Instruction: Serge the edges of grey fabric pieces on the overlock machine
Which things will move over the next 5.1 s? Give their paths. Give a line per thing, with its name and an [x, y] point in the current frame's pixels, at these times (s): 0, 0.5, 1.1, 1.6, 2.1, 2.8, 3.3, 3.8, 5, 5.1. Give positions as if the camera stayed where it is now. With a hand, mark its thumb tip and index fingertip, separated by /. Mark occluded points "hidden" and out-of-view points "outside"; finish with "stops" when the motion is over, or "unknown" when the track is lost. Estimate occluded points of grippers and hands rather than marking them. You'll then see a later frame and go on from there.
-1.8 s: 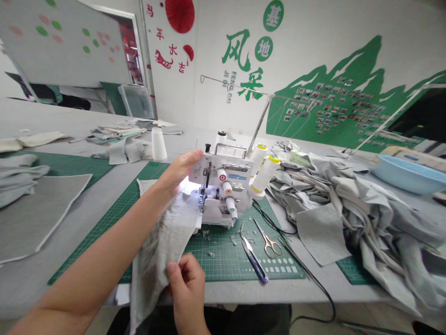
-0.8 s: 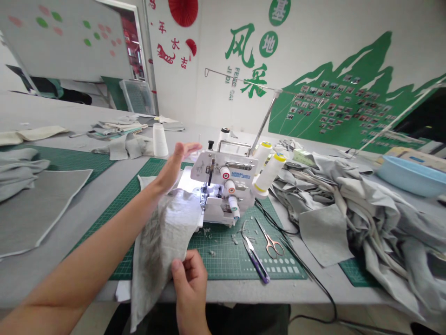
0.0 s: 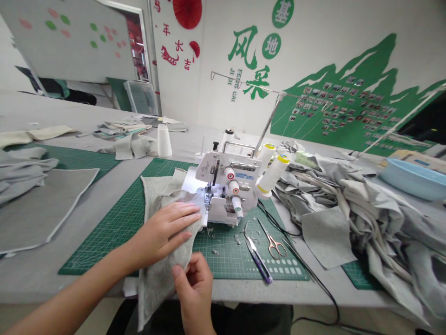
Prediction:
grey fabric piece: [166, 233] [169, 232] [171, 232] [171, 231] [174, 227] [175, 223] [176, 221] [177, 218] [177, 210] [178, 210]
left hand: [187, 232]/[203, 217] [192, 235]/[206, 217] [194, 238]/[206, 218] [196, 236]/[207, 214] [189, 239]/[203, 227] [197, 235]/[207, 219] [196, 239]/[207, 223] [201, 232]/[209, 216] stops
right hand: [176, 266]/[181, 275] [184, 263]/[182, 264] [184, 264]/[184, 267] [188, 260]/[186, 265] [199, 240]/[193, 235] [201, 232]/[202, 234] [197, 243]/[194, 250] [198, 246]/[198, 253] [197, 248]/[198, 258] [196, 248]/[198, 259]

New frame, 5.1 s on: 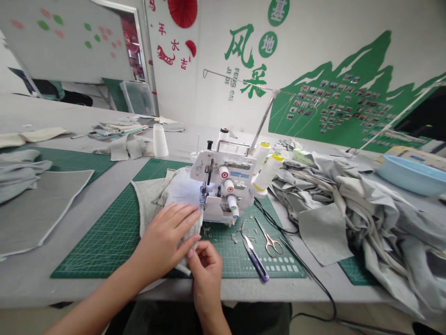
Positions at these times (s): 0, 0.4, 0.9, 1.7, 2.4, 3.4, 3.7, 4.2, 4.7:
grey fabric piece: [171, 210] [171, 209] [172, 206] [173, 203] [173, 201] [173, 197] [173, 196] [172, 194] [172, 192]
left hand: [195, 233]/[202, 214] [191, 244]/[201, 222] [195, 239]/[203, 217] [193, 243]/[200, 219] [183, 245]/[195, 227] [183, 233]/[191, 230] [184, 230]/[190, 229] [183, 228]/[194, 218] [186, 230]/[198, 212]
right hand: [189, 249]/[192, 259] [187, 250]/[188, 257] [187, 250]/[189, 260] [191, 247]/[192, 250] [193, 238]/[198, 238] [198, 236]/[189, 223] [200, 240]/[191, 223] [201, 238]/[192, 221] [198, 244]/[191, 229]

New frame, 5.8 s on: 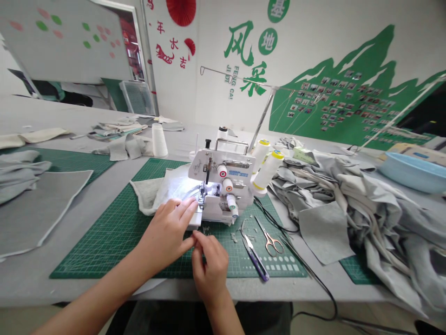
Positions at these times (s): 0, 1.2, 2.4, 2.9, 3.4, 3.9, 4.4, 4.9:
grey fabric piece: [169, 191] [164, 190] [169, 204] [171, 207] [171, 210] [153, 227] [146, 246] [158, 267]
left hand: [190, 229]/[198, 204] [189, 208]/[190, 208] [201, 140]/[204, 158] [210, 139]/[216, 158] [207, 142]/[207, 151] [188, 202]/[198, 201] [189, 212]/[200, 209] [194, 222]/[203, 208]
right hand: [199, 245]/[192, 233] [165, 218]/[156, 233] [163, 226]/[152, 241] [163, 227]/[151, 241] [162, 229]/[150, 243] [166, 245]/[155, 248] [183, 235]/[180, 233] [192, 262]/[194, 250]

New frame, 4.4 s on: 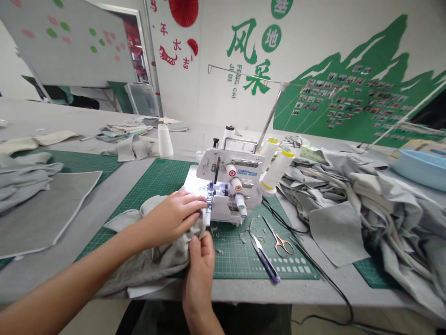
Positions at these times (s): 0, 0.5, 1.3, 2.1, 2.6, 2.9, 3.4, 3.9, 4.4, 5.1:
grey fabric piece: [157, 246] [170, 268] [170, 279] [164, 261] [166, 255] [165, 255] [166, 264] [166, 269] [167, 272] [173, 263]
left hand: [198, 212]/[209, 209] [204, 223]/[212, 208] [203, 227]/[213, 212] [191, 228]/[209, 214] [188, 161]/[193, 149] [207, 152]/[217, 151] [196, 226]/[205, 217] [185, 233]/[207, 222] [180, 238]/[206, 223] [179, 239]/[207, 223]
right hand: [194, 235]/[190, 234] [204, 263]/[205, 251] [185, 287]/[185, 290] [205, 227]/[205, 209] [202, 226]/[201, 210] [203, 227]/[202, 211] [203, 233]/[198, 220] [192, 241]/[194, 242] [192, 242]/[192, 249] [185, 255]/[188, 262]

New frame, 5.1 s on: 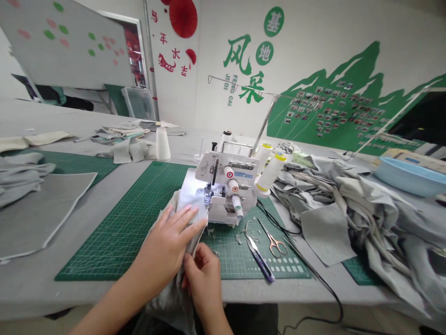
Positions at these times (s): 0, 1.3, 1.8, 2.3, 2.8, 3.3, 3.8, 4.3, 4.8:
grey fabric piece: [172, 261] [169, 253] [169, 253] [170, 253] [169, 251] [168, 248] stops
left hand: [179, 237]/[206, 221] [183, 245]/[208, 222] [183, 244]/[207, 221] [190, 239]/[208, 218] [197, 234]/[210, 213] [198, 250]/[212, 221] [198, 246]/[213, 218] [198, 245]/[213, 217] [202, 235]/[212, 215]
right hand: [184, 254]/[186, 261] [184, 258]/[187, 268] [189, 258]/[190, 271] [192, 254]/[195, 248] [188, 256]/[192, 263] [198, 253]/[200, 256] [202, 252]/[201, 259] [196, 254]/[194, 265] [200, 251]/[201, 256]

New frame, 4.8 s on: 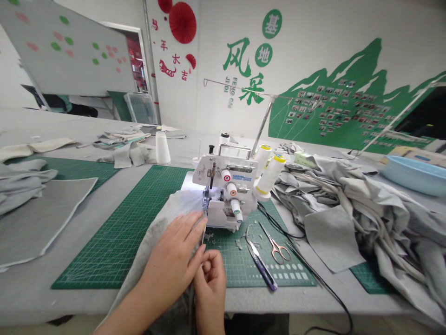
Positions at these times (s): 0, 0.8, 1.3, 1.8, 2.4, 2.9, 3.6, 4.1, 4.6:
grey fabric piece: [162, 253] [160, 249] [161, 249] [161, 247] [160, 247] [161, 245] [163, 242] stops
left hand: [198, 242]/[209, 220] [199, 257]/[206, 227] [202, 249]/[208, 221] [205, 245]/[208, 219] [203, 252]/[209, 225] [204, 244]/[209, 219] [202, 252]/[207, 225] [202, 241]/[207, 218] [201, 247]/[207, 220]
right hand: [196, 258]/[198, 264] [184, 258]/[185, 268] [177, 262]/[186, 261] [185, 255]/[179, 247] [194, 258]/[192, 261] [188, 255]/[196, 258] [186, 257]/[190, 251] [191, 256]/[193, 261] [197, 256]/[199, 249]

